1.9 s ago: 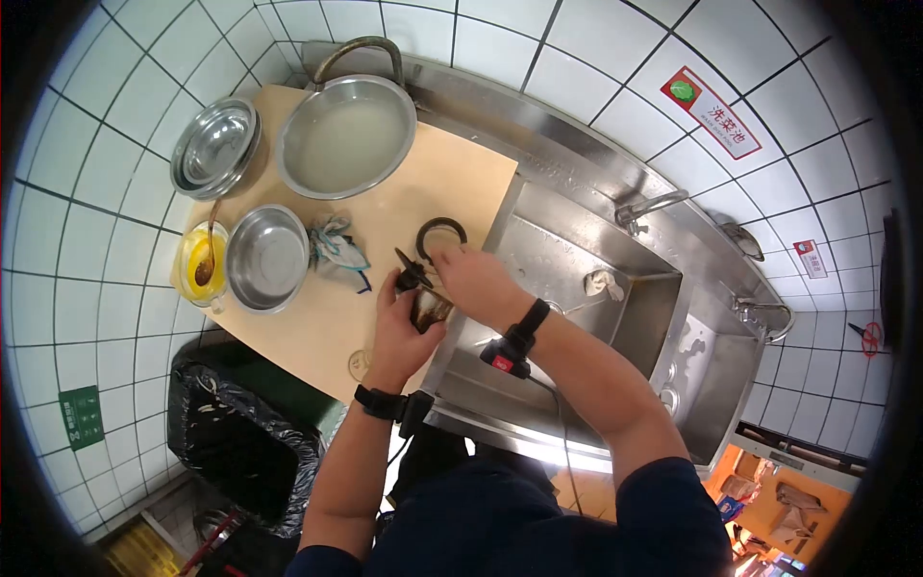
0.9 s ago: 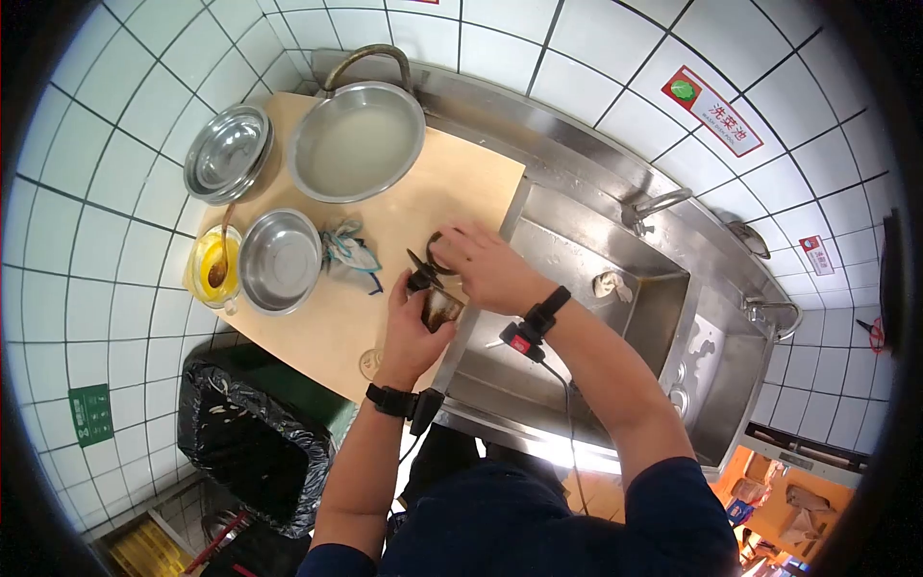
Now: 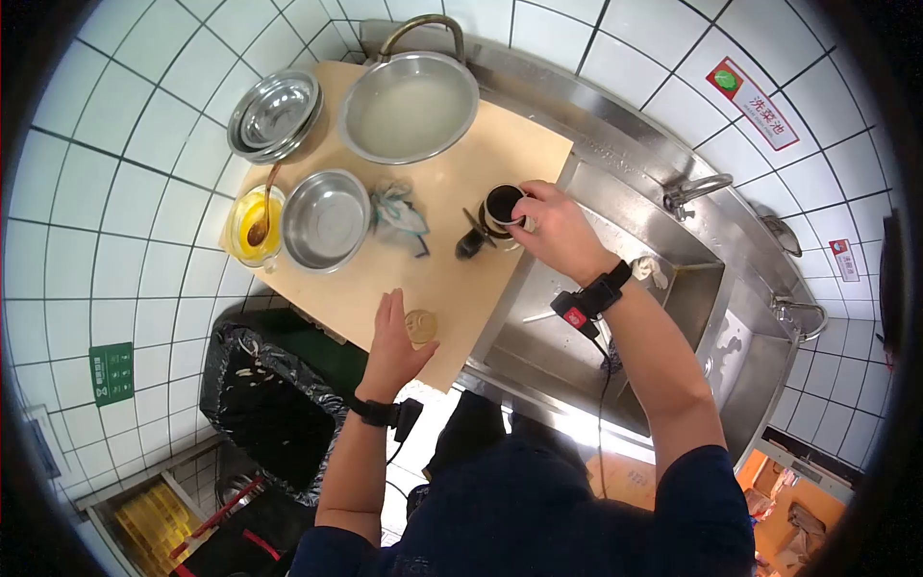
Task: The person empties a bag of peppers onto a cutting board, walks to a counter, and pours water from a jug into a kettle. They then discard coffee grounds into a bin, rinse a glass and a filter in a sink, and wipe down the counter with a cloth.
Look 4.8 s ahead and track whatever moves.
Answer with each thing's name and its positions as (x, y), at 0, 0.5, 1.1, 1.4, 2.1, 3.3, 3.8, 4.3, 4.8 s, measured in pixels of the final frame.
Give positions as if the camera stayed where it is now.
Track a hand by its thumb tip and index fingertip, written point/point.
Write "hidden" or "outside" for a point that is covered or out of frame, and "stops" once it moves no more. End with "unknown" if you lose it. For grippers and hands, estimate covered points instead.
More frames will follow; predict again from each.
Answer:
small clear drinking glass: (420, 326) (427, 326) (605, 339) (606, 360) (654, 547) (645, 435) (656, 414) (640, 463) (675, 545)
left hand: (433, 342)/(400, 291) (445, 340)/(426, 303) (588, 312)/(599, 328) (607, 348)/(594, 334) (635, 540)/(661, 524) (653, 392)/(651, 387) (657, 395)/(654, 393) (621, 457)/(628, 439) (652, 539)/(675, 520)
right hand: (517, 227)/(522, 215) (545, 240)/(541, 212) (604, 400)/(617, 360) (631, 437)/(652, 408) (642, 541)/(648, 523) (631, 428)/(642, 426) (643, 407)/(655, 405) (626, 456)/(637, 453) (651, 547)/(678, 523)

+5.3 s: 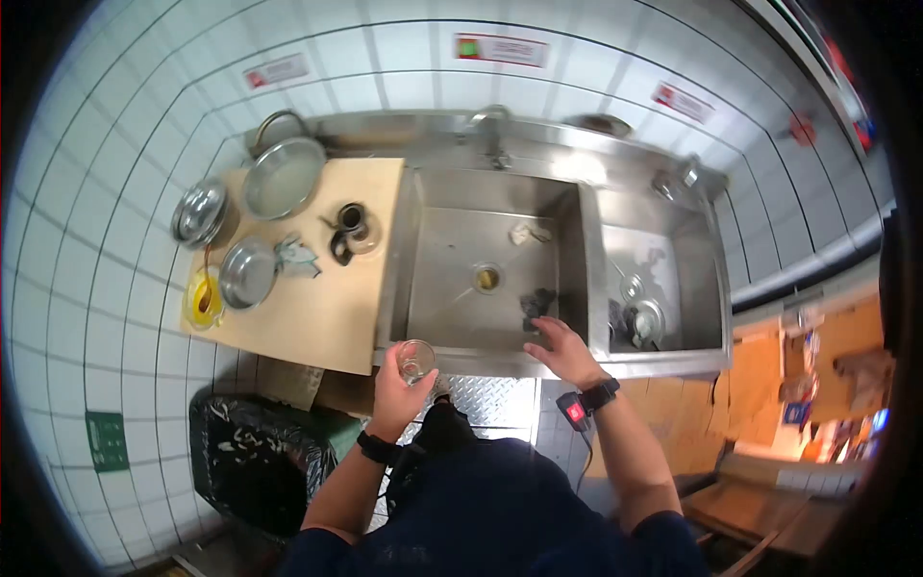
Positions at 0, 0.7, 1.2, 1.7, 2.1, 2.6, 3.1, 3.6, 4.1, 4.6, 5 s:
small clear drinking glass: (415, 361) (329, 341) (357, 339) (426, 350) (433, 323) (470, 248) (486, 251) (505, 255) (493, 248) (498, 229) (492, 233)
white dishcloth: (526, 232) (526, 232) (526, 232) (522, 234) (524, 235) (499, 214) (515, 263) (503, 263) (495, 244) (502, 230) (514, 228)
left hand: (435, 372)/(411, 343) (340, 346)/(322, 327) (369, 346)/(351, 324) (441, 355)/(419, 333) (449, 330)/(428, 307) (473, 265)/(462, 233) (503, 277)/(508, 236) (495, 277)/(499, 229) (491, 234)/(491, 238) (488, 214)/(486, 220) (474, 217)/(481, 231)
right hand: (530, 350)/(539, 322) (426, 301)/(433, 282) (468, 301)/(476, 288) (518, 240)/(526, 220) (517, 236)/(524, 233) (511, 232)/(499, 203) (504, 263)/(504, 250) (501, 247)/(485, 242) (484, 259)/(494, 234) (487, 238)/(487, 228) (501, 231)/(502, 212)

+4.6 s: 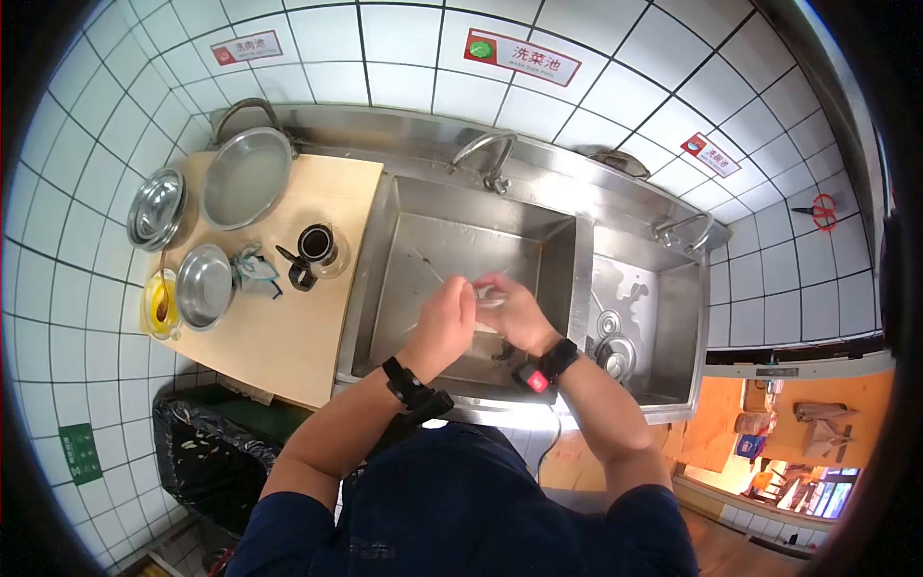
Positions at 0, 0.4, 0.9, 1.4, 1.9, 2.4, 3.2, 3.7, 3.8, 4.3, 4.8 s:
small clear drinking glass: (483, 304) (475, 306) (487, 314) (478, 309) (481, 316) (482, 320) (490, 322) (489, 320) (490, 316) (488, 332) (481, 323)
white dishcloth: (487, 300) (502, 302) (490, 317) (475, 309) (473, 314) (479, 318) (488, 323) (488, 332) (484, 342) (480, 341) (481, 349)
left hand: (474, 291)/(470, 293) (456, 284)/(463, 299) (471, 289)/(470, 294) (468, 305)/(474, 287) (465, 296)/(472, 302) (472, 311)/(474, 308) (476, 308)/(482, 307) (480, 304)/(475, 314) (483, 322)/(475, 305) (470, 323)/(486, 334) (470, 341)/(502, 308)
right hand: (468, 312)/(470, 293) (487, 308)/(490, 282) (475, 308)/(487, 306) (480, 316)/(471, 298) (480, 315)/(484, 296) (487, 320)/(491, 301) (493, 328)/(488, 308) (482, 321)/(485, 310) (483, 323)/(477, 315) (491, 327)/(489, 311) (483, 325)/(478, 323)

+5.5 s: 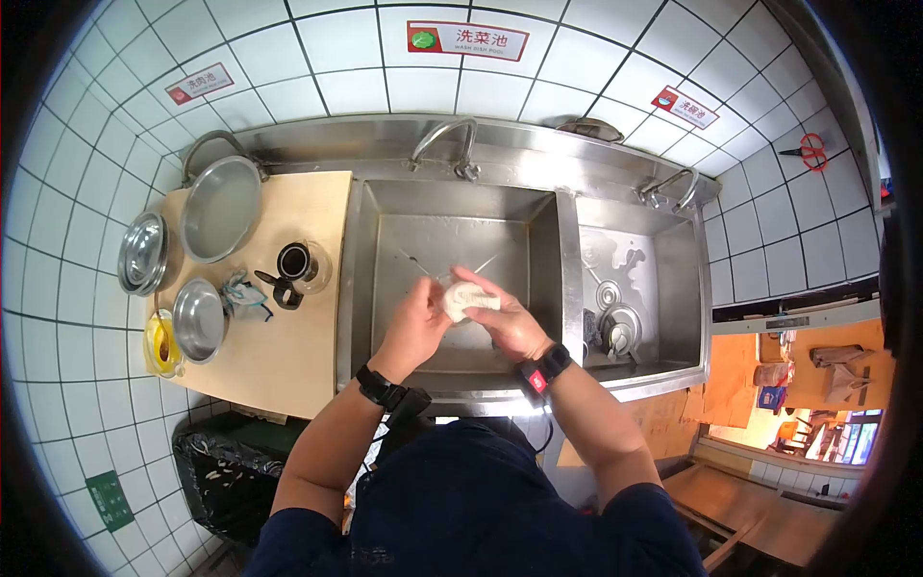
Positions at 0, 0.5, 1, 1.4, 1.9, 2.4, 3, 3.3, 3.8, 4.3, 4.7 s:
small clear drinking glass: (451, 301) (463, 295) (469, 298) (457, 281) (409, 294) (374, 267) (400, 178) (399, 185) (406, 203) (413, 196) (397, 197)
white dishcloth: (469, 299) (468, 304) (488, 293) (486, 284) (469, 304) (339, 174) stops
left hand: (457, 309)/(445, 291) (451, 287)/(466, 284) (473, 315)/(476, 302) (467, 301)/(467, 286) (420, 310)/(418, 310) (383, 275)/(379, 278) (413, 196)/(408, 194) (413, 207)/(409, 204) (406, 199)/(404, 200) (400, 184)/(404, 187) (374, 215)/(365, 200)
right hand: (467, 305)/(458, 269) (471, 302)/(472, 262) (488, 277)/(469, 281) (485, 266)/(471, 267) (464, 281)/(458, 278) (457, 187)/(476, 170) (463, 198)/(467, 174) (455, 208)/(462, 180) (430, 213)/(436, 192) (401, 208)/(415, 187) (398, 177)/(398, 181)

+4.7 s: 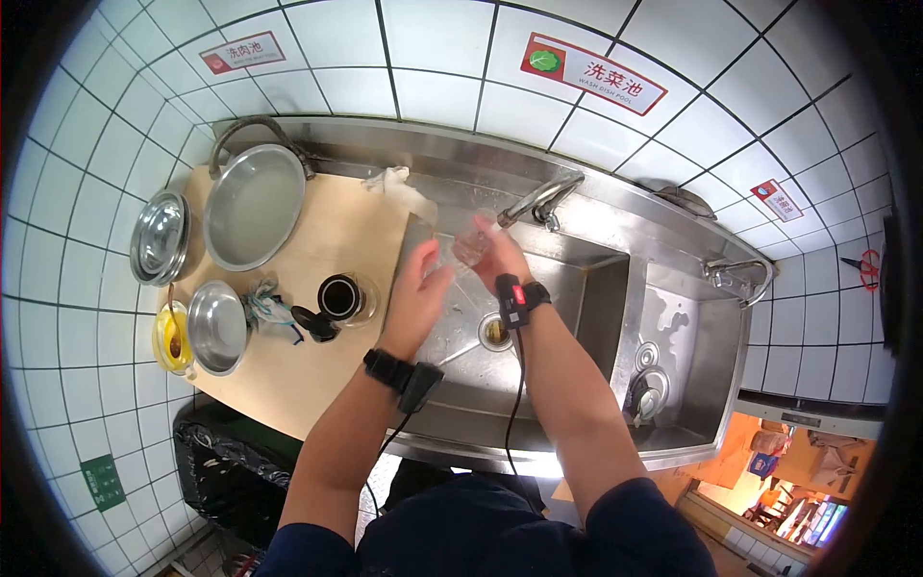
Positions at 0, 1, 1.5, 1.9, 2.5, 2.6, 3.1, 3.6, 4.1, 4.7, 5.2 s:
glass teapot with black lid and handle: (340, 304) (340, 304) (340, 304) (340, 304) (340, 304) (340, 304) (341, 303) (364, 334) (489, 396) (577, 439) (541, 409)
small clear drinking glass: (472, 242) (497, 230) (477, 242) (542, 237) (590, 231) (590, 230) (530, 315) (552, 359) (590, 408) (606, 422) (581, 418)
left hand: (447, 269)/(437, 245) (401, 344)/(400, 323) (400, 348)/(398, 329) (392, 353)/(392, 338) (343, 383)/(345, 373) (338, 382)/(340, 371) (330, 334)/(317, 323) (341, 337)/(344, 351) (498, 436)/(484, 421) (567, 484)/(570, 475) (526, 458)/(538, 445)
right hand: (478, 221)/(474, 221) (467, 249)/(490, 220) (481, 232)/(481, 220) (555, 223)/(528, 222) (601, 221)/(568, 209) (601, 221)/(570, 209) (536, 294)/(517, 316) (566, 341)/(542, 354) (611, 400)/(589, 396) (624, 415)/(596, 414) (599, 416)/(587, 398)

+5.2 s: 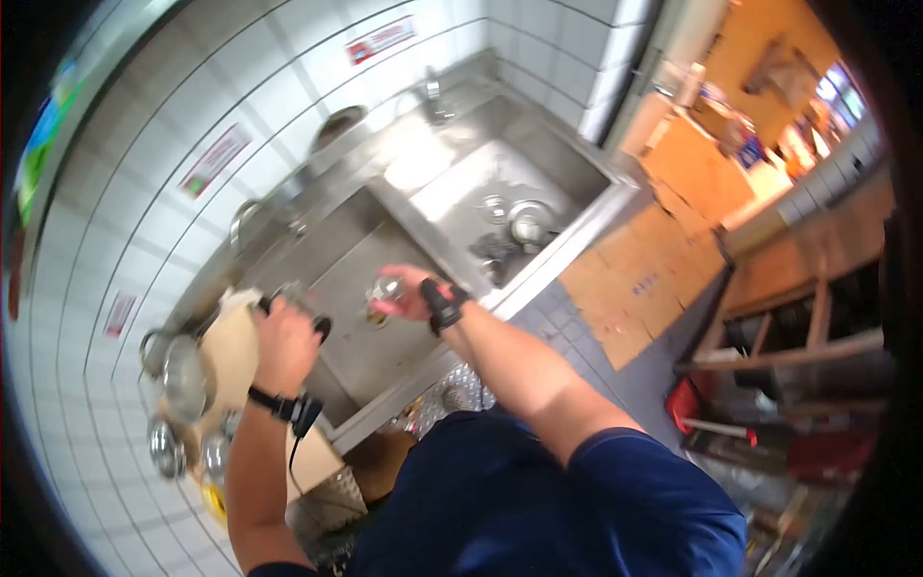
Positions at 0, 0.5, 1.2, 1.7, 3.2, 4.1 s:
glass teapot with black lid and handle: (297, 307) (373, 263) (695, 211) (752, 182) (745, 74) (718, 36)
small clear drinking glass: (385, 291) (465, 277) (693, 467) hidden hidden hidden
left hand: (317, 340)/(307, 325) (380, 297)/(371, 283) (691, 221)/(682, 207) (746, 178)/(734, 177) (742, 70)/(738, 71) (716, 35)/(716, 38)
right hand: (382, 277)/(382, 278) (468, 260)/(460, 270) (715, 467)/(705, 459) (728, 414)/(728, 446) (754, 213)/(753, 221) (739, 61)/(738, 57)

